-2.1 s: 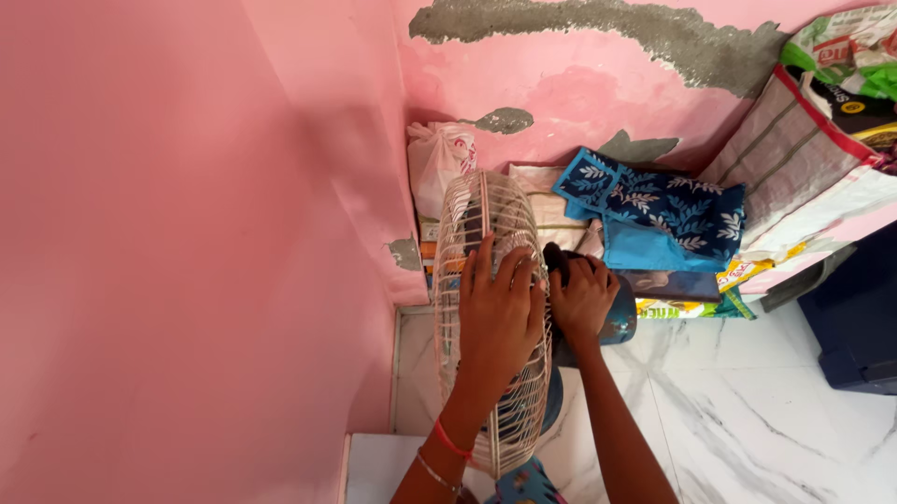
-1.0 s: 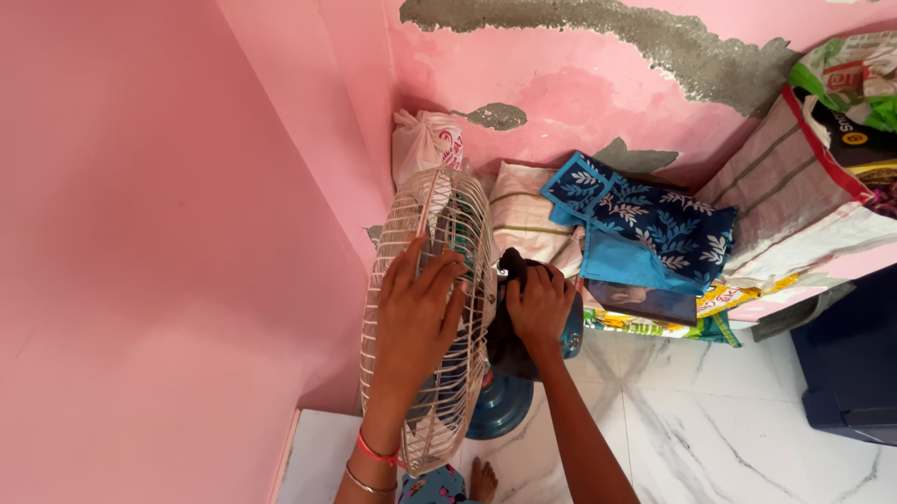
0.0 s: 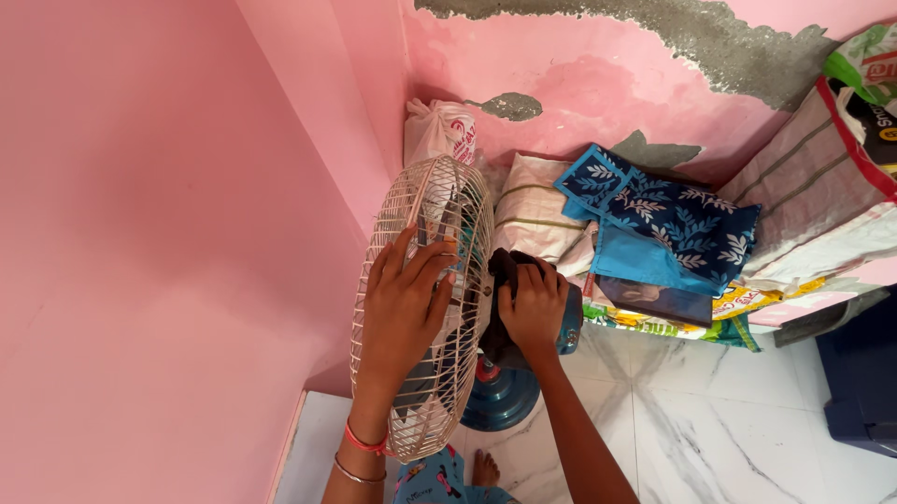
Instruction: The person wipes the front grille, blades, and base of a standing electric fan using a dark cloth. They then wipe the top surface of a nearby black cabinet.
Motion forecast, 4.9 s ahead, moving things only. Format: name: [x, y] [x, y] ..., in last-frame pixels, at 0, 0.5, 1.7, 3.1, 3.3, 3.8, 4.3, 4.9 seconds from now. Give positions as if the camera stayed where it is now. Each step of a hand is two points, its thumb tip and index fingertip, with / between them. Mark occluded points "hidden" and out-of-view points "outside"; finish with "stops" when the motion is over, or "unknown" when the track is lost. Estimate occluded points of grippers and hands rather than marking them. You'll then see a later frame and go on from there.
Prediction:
dark cloth: [505, 297] [504, 294] [512, 267] [537, 291] [543, 287] [530, 303] stops
standing fan with white grille: [432, 308] [431, 310] [432, 291] [458, 316] [456, 320] stops
left hand: [447, 277]/[451, 258] [447, 274]/[452, 255] [565, 372]/[546, 325] [456, 294]/[447, 269] [445, 302]/[442, 280] [438, 299]/[442, 282] [443, 306]/[440, 292] [440, 303]/[436, 299]
right hand: [507, 284]/[518, 268] [507, 283]/[519, 267] [511, 277]/[522, 264] [517, 257]/[537, 246] [518, 239]/[534, 241] [513, 315]/[526, 298] [523, 259]/[536, 254] [512, 317]/[522, 303]

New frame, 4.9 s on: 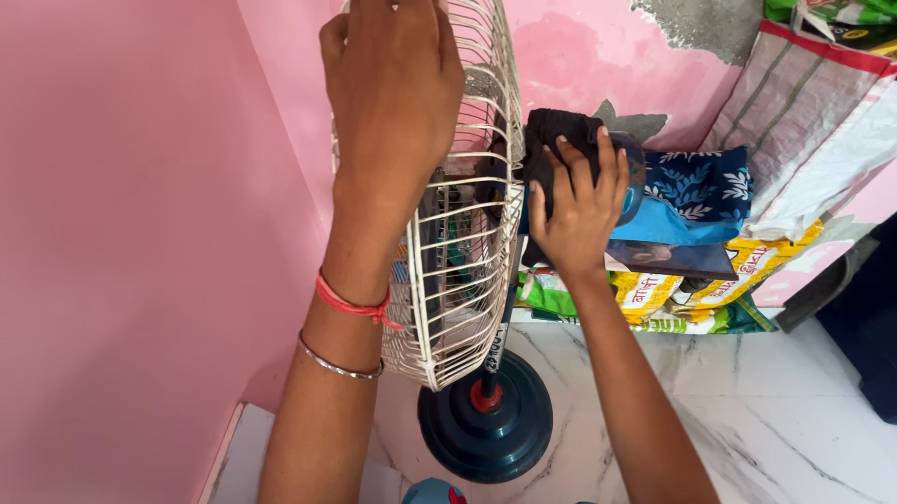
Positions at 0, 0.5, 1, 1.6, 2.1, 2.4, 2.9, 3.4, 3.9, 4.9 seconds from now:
dark cloth: [561, 157] [587, 102] [538, 131] [563, 153] [550, 139] [560, 147] [501, 158] [509, 117] [497, 98] [502, 109]
right hand: [535, 177]/[549, 149] outside [526, 132]/[547, 112] [535, 197]/[547, 153] [545, 125]/[568, 120] [535, 179]/[554, 140] [499, 174]/[508, 105] outside [487, 134]/[503, 56] [492, 95]/[498, 5]

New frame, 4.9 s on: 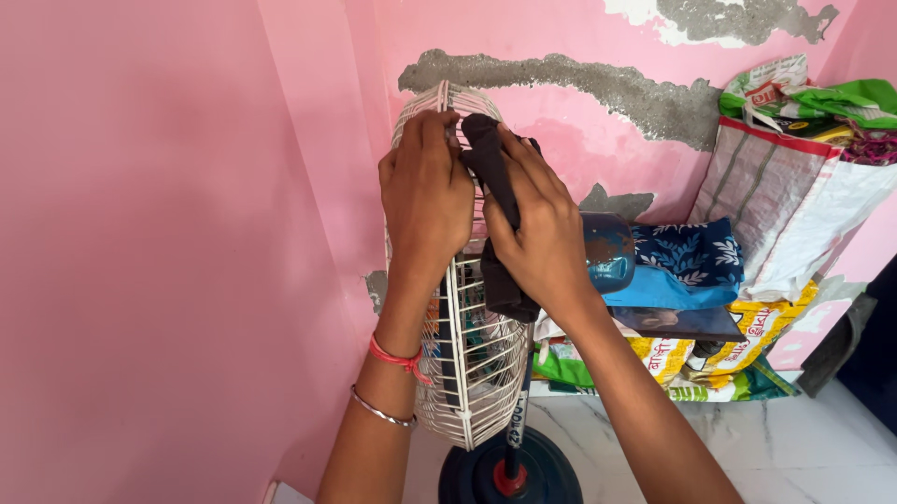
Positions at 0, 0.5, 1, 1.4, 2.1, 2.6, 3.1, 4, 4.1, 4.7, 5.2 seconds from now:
dark cloth: [502, 203] [546, 186] [554, 266] [552, 259] [564, 230] [563, 243] [569, 249] [577, 247] [579, 247] [593, 281] [580, 247]
standing fan with white grille: [467, 263] [465, 269] [456, 275] [439, 273] [429, 278] [423, 271] [416, 278] [413, 276] [413, 279] [412, 272] [431, 270]
left hand: [448, 153]/[452, 119] [447, 160]/[450, 136] [427, 191]/[429, 186] [513, 291]/[496, 236] [565, 214]/[536, 195] [587, 231]/[532, 198] [596, 249]/[537, 207] [597, 249]/[539, 213] [595, 249]/[540, 217] [574, 241]/[544, 224] [567, 223]/[528, 168]
right hand: [494, 195]/[494, 143] [546, 216]/[551, 161] [542, 222]/[560, 223] [551, 228]/[564, 223] [556, 233]/[561, 214] [547, 224]/[561, 225] [564, 248]/[576, 233] [559, 221]/[572, 223] [563, 224]/[573, 223] [595, 253]/[603, 250] [572, 238]/[595, 210]

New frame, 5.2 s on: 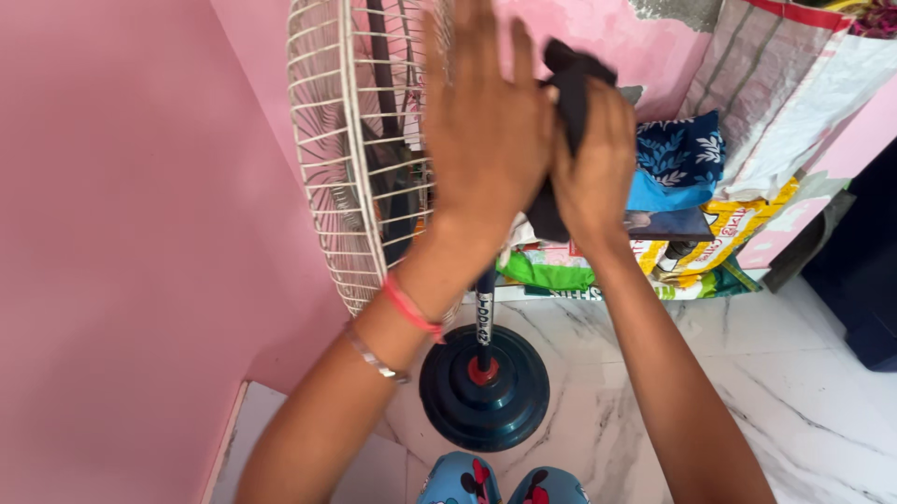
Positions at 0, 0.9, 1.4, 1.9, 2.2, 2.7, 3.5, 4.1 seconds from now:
dark cloth: [565, 126] [517, 133] [492, 83] [502, 102] [516, 151] [506, 89] [517, 143] [517, 90]
left hand: [551, 93]/[507, 18] [441, 78]/[379, 11] [440, 74]/[377, 6] [439, 71]/[370, 5] [435, 79]/[375, 9] [440, 73]/[375, 10] [438, 81]/[376, 14] [441, 73]/[369, 9]
right hand: [557, 115]/[586, 79] [519, 17]/[553, 53] [478, 92]/[501, 76] [499, 105]/[499, 89] [496, 193]/[496, 160] [503, 85]/[511, 78] [507, 176]/[513, 134] [520, 76]/[533, 83]

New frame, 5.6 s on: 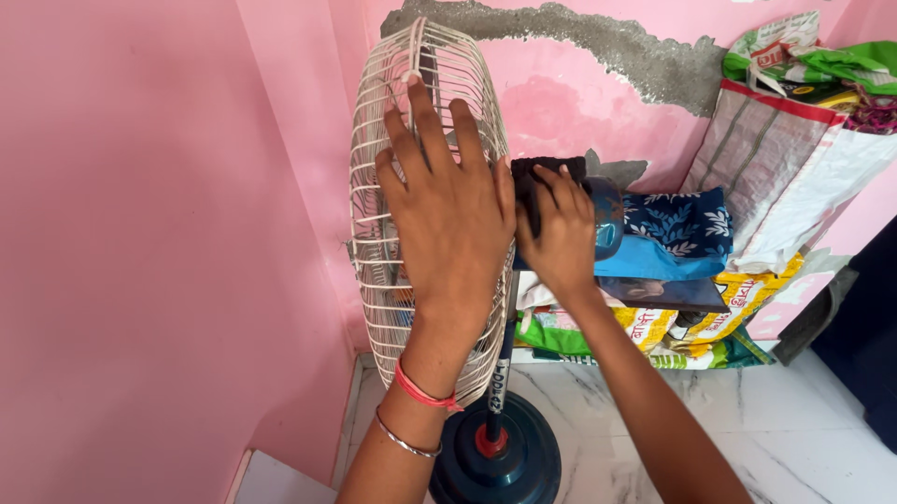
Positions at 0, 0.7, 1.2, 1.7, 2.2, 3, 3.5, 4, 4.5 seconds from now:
dark cloth: [544, 185] [477, 169] [472, 153] [515, 131] [430, 137] [454, 219] [469, 276] [475, 287] [497, 276]
standing fan with white grille: [446, 221] [453, 223] [441, 213] [434, 213] [432, 222] [413, 240] [426, 228] stops
left hand: [500, 156]/[447, 102] [448, 169]/[415, 96] [438, 155]/[399, 117] [434, 154]/[398, 116] [443, 171]/[393, 117] [375, 211]/[362, 155] [398, 288]/[378, 233] [430, 326]/[402, 283] [418, 322]/[379, 278]
right hand: [525, 208]/[535, 180] [475, 219]/[471, 161] [465, 152]/[468, 93] [510, 18]/[521, 9] [404, 150]/[434, 65] [448, 255]/[439, 198] [462, 315]/[469, 264] [444, 308]/[485, 264] [489, 286]/[510, 250]

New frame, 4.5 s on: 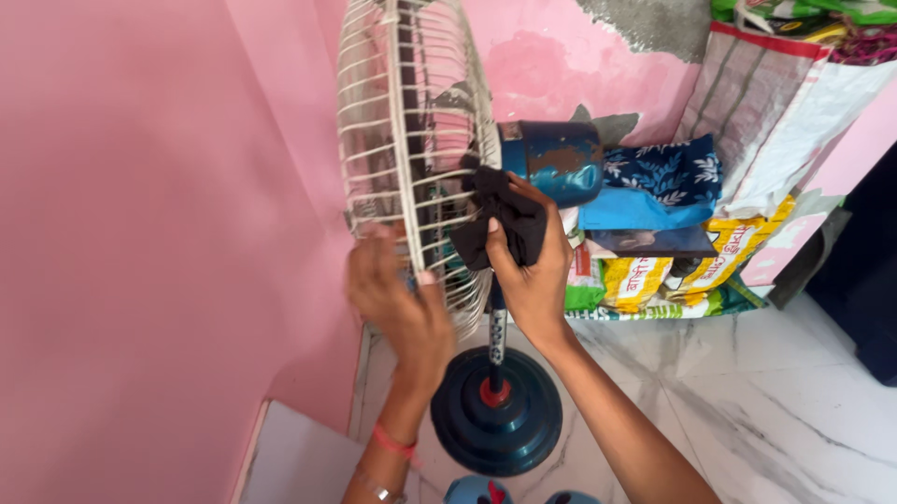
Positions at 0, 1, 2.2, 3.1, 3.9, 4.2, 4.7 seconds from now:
dark cloth: [502, 217] [531, 126] [497, 64] [497, 52] [498, 78] [503, 79] [470, 81]
standing fan with white grille: [428, 165] [435, 135] outside outside [403, 60] [396, 44] [388, 44]
left hand: [426, 267]/[383, 226] [383, 188]/[345, 148] outside outside [487, 67]/[445, 83] [493, 52]/[457, 79] [490, 64]/[453, 85]
right hand: [494, 227]/[514, 189] [521, 134]/[534, 112] [493, 61]/[500, 57] [507, 82]/[489, 43] [509, 83]/[481, 78] [525, 84]/[495, 78] [486, 94]/[456, 70]

